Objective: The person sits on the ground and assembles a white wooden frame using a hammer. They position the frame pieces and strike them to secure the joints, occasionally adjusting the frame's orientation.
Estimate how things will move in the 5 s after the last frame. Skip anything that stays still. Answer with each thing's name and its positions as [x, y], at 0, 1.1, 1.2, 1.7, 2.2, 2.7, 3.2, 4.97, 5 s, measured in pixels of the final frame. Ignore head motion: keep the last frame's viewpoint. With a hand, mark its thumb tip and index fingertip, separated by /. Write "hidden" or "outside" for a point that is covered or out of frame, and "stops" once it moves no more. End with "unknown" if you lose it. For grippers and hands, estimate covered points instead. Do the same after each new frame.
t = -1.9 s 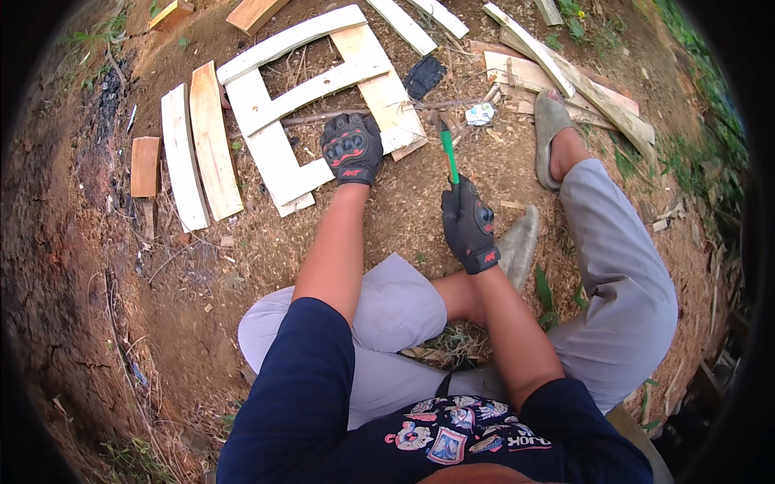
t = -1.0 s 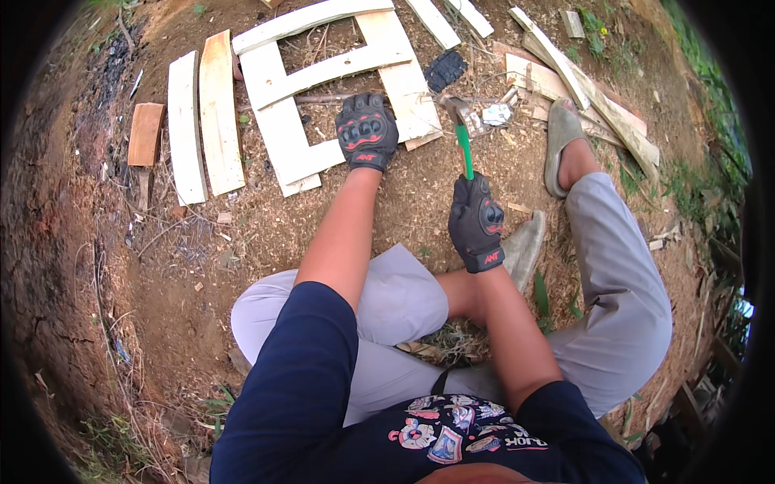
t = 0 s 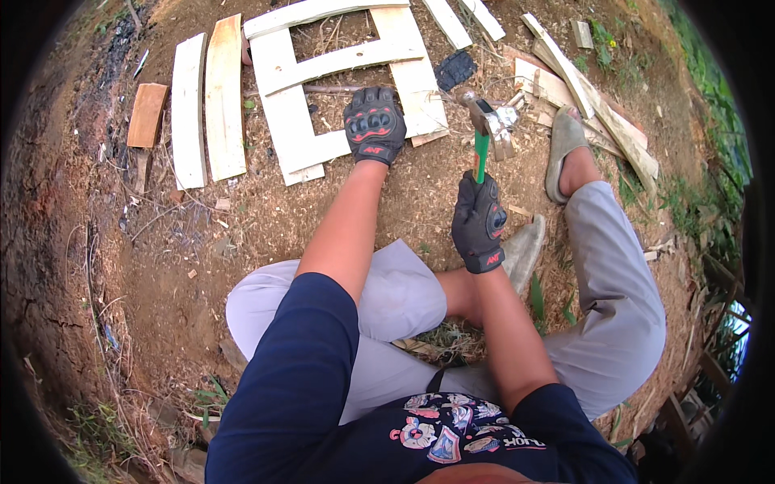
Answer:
green-handled claw hammer: [481, 139] [489, 129] [518, 129] [491, 138] [469, 143] [472, 140] [484, 119] [479, 128] [487, 128]
right hand: [465, 186]/[466, 188] [472, 182]/[474, 181] [477, 177]/[480, 176] [472, 178]/[475, 182] [469, 185]/[474, 186] [467, 182]/[472, 186] [467, 170]/[471, 174] [502, 171]/[505, 173] [520, 170]/[524, 172]

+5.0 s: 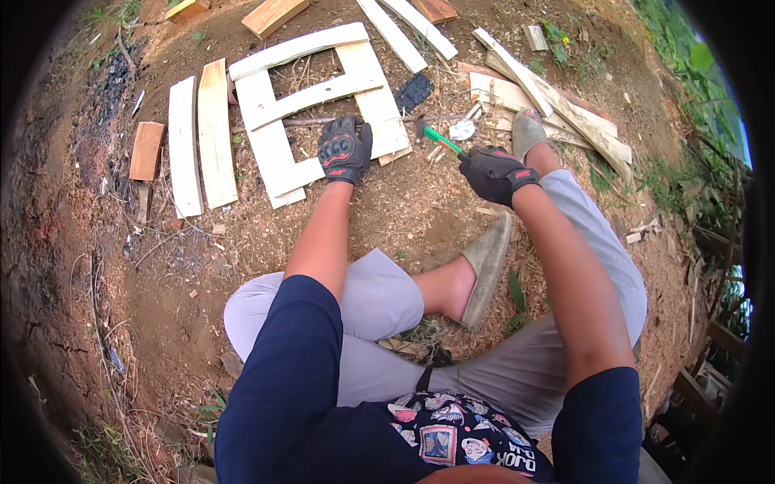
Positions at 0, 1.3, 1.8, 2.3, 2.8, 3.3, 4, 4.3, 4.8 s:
green-handled claw hammer: [438, 138] [486, 99] [491, 101] [506, 115] [516, 115] [509, 120] [474, 116] [460, 129] [451, 124]
left hand: [366, 131]/[355, 125] [358, 153]/[360, 138] [352, 164]/[340, 145] [320, 151]/[308, 139] [184, 238]/[179, 231] [186, 243]/[180, 243] [209, 178]/[204, 175] [272, 194]/[266, 197] [299, 173]/[290, 177]
right hand: [472, 171]/[478, 173] [543, 132]/[550, 142] [548, 136]/[557, 147] [558, 151]/[566, 159] [566, 146]/[576, 157] [554, 148]/[566, 159] [533, 153]/[540, 152] [519, 158]/[528, 156] [509, 152]/[519, 150]

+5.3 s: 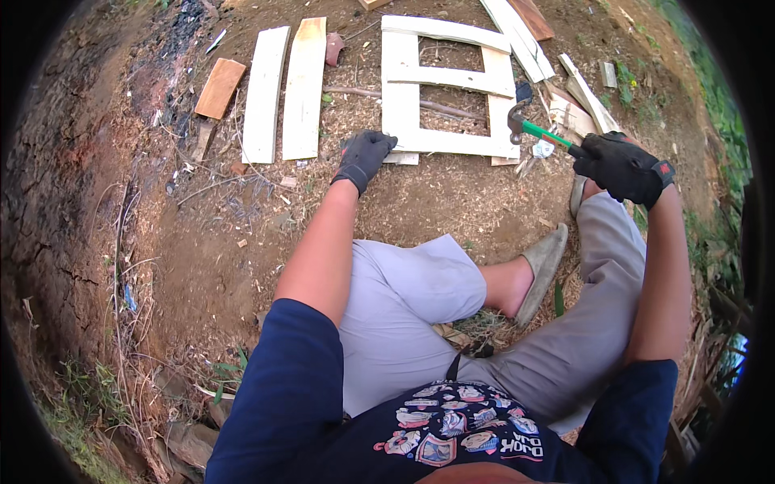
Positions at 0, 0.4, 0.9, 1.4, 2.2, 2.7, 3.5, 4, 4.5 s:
green-handled claw hammer: [538, 132] [531, 138] [552, 140] [553, 146] [493, 129] [470, 150] [480, 141] [478, 147] [474, 148]
left hand: [395, 143]/[385, 144] [420, 143]/[414, 139] [441, 130]/[433, 127] [423, 140]/[418, 137] [436, 146]/[432, 142] [443, 146]/[437, 143] [439, 143]/[434, 140] [430, 141]/[425, 138] [432, 139]/[427, 138]
right hand: [579, 171]/[586, 162] [573, 169]/[585, 173] [593, 175]/[603, 172] [597, 180]/[606, 172] [513, 178]/[518, 177] [483, 198]/[485, 199] [487, 190]/[488, 191] [485, 196]/[488, 195] [481, 197]/[487, 197]

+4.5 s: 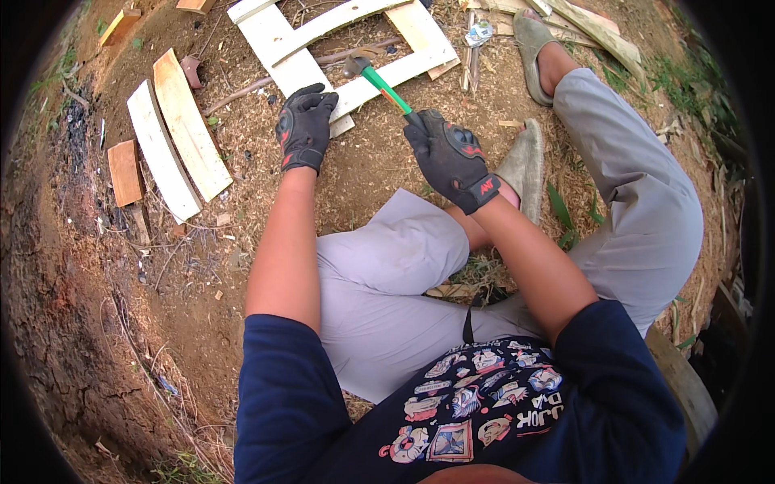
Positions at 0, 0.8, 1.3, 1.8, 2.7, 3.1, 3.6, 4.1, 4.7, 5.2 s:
green-handled claw hammer: [379, 83] [374, 92] [371, 107] [379, 97] [375, 110] [389, 90] [372, 112] [396, 89] [389, 87] [377, 107]
left hand: [334, 97]/[330, 98] [346, 101]/[341, 99] [346, 102]/[342, 100] [344, 104]/[339, 101] [345, 103]/[341, 98] [343, 103]/[340, 99] [347, 105]/[342, 102] [343, 104]/[342, 103] [350, 123]/[318, 87] [347, 127]/[293, 90]
right hand: [413, 133]/[421, 130] [410, 139]/[415, 135] [409, 144]/[416, 141] [409, 146]/[415, 143] [412, 147]/[418, 145] [415, 139]/[422, 137] [408, 147]/[414, 146] [409, 144]/[413, 138] [414, 131]/[419, 124] [405, 141]/[412, 140]

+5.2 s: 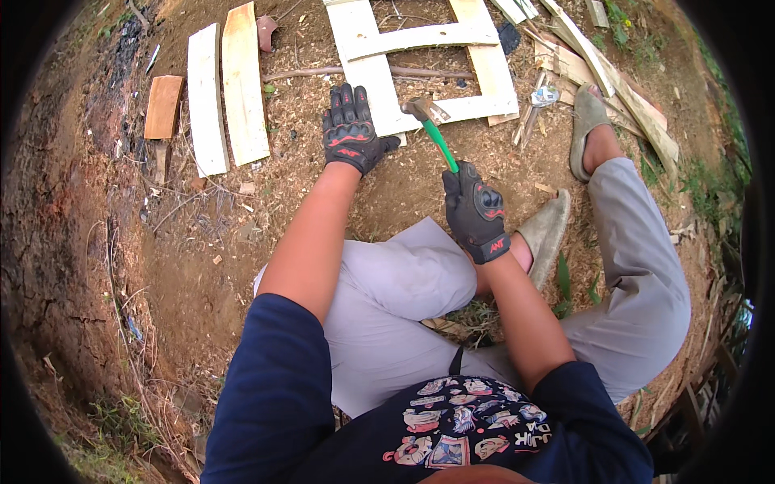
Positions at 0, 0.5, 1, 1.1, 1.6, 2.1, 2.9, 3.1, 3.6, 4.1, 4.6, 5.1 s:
green-handled claw hammer: [435, 133] [440, 129] [468, 127] [453, 130] [451, 134] [425, 127] [427, 142] [457, 132] [434, 132] [454, 132] [427, 142] [468, 131]

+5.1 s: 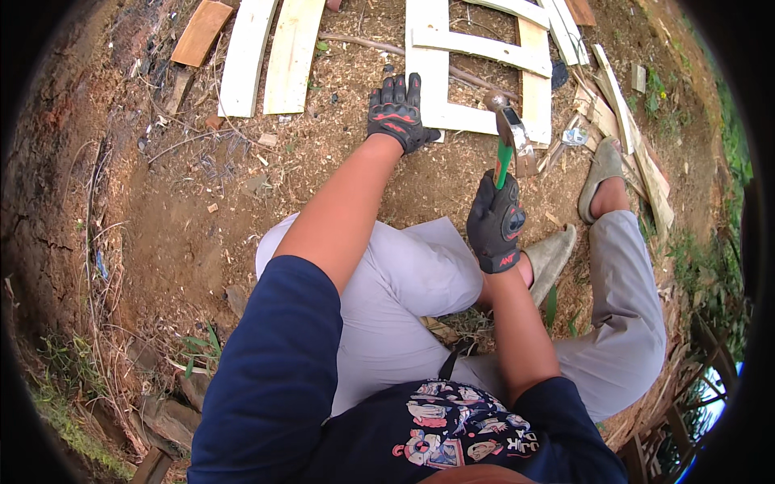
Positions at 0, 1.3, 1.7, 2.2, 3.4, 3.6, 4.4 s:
green-handled claw hammer: [505, 148] [507, 126] [461, 142] [468, 125] [606, 164] [599, 161] [603, 145]
white wooden frame: [481, 52] [481, 52] [481, 52] [481, 52] [484, 59] [482, 55] [536, 62]
left hand: [435, 132]/[409, 76] [431, 136]/[406, 77] [434, 135]/[410, 77] [430, 133]/[406, 75] [435, 102]/[414, 107] [427, 93]/[407, 102] [529, 99]/[540, 140]
right hand: [476, 183]/[483, 181] [489, 166]/[493, 167] [470, 178]/[476, 182] [469, 170]/[476, 176] [637, 218]/[638, 225] [630, 214]/[633, 224] [630, 194]/[632, 209]

